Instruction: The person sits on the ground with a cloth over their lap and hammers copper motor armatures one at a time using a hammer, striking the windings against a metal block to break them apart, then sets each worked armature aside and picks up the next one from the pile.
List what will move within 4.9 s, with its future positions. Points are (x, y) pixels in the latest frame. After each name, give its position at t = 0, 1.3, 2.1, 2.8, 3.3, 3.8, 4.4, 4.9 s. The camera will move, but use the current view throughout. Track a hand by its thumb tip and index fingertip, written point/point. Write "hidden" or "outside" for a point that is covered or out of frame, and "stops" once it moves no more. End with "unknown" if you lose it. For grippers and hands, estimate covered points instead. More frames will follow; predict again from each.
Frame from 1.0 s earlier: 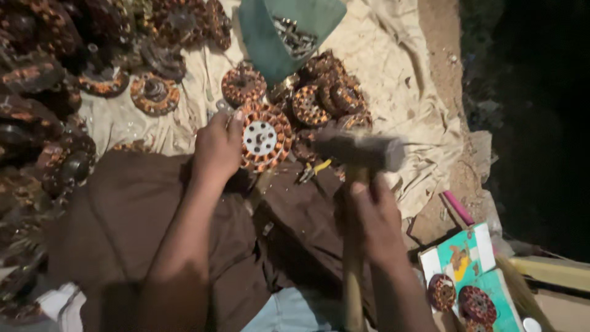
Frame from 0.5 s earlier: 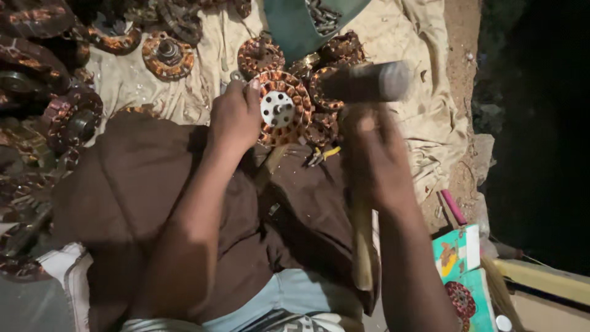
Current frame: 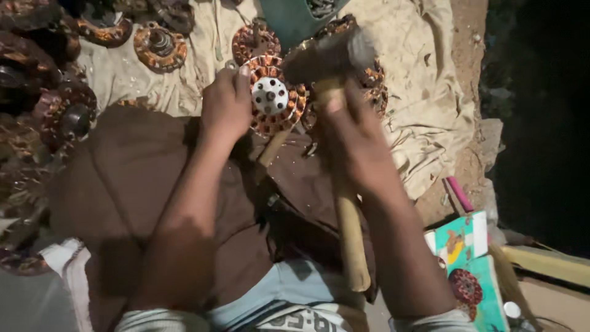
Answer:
copper-wound armature with silver center: (271, 96) (299, 117) (266, 102) (274, 137) (247, 73) (260, 90) stops
large hammer with long wooden handle: (342, 143) (473, 200) (301, 196) (301, 196) (298, 184) (311, 187) (316, 114) (300, 127)
left hand: (244, 69)/(240, 78) (272, 94)/(269, 99) (253, 101)/(249, 80) (240, 99)/(267, 94) (232, 51)/(211, 29) (262, 116)/(243, 54) (264, 127)/(247, 56) (265, 126)/(250, 58)
right hand: (336, 104)/(343, 76) (432, 187)/(438, 165) (311, 158)/(319, 128) (297, 164)/(305, 133) (291, 168)/(319, 146) (300, 171)/(318, 146) (314, 108)/(321, 81) (302, 104)/(299, 89)

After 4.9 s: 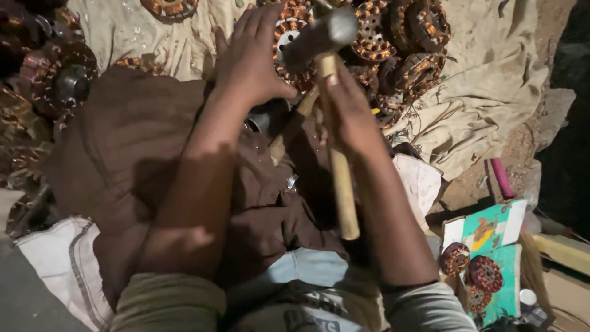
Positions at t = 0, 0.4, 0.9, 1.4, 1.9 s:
large hammer with long wooden handle: (333, 111) (337, 115) (352, 169) (339, 108) (311, 172)
left hand: (290, 93)/(276, 4) (294, 89)/(273, 2) (282, 16)/(267, 1) (273, 3)/outside (265, 15)/outside
right hand: (338, 76)/(335, 52) (337, 79)/(327, 65) (350, 141)/(354, 116) (327, 81)/(350, 45) (309, 177)/(321, 158)

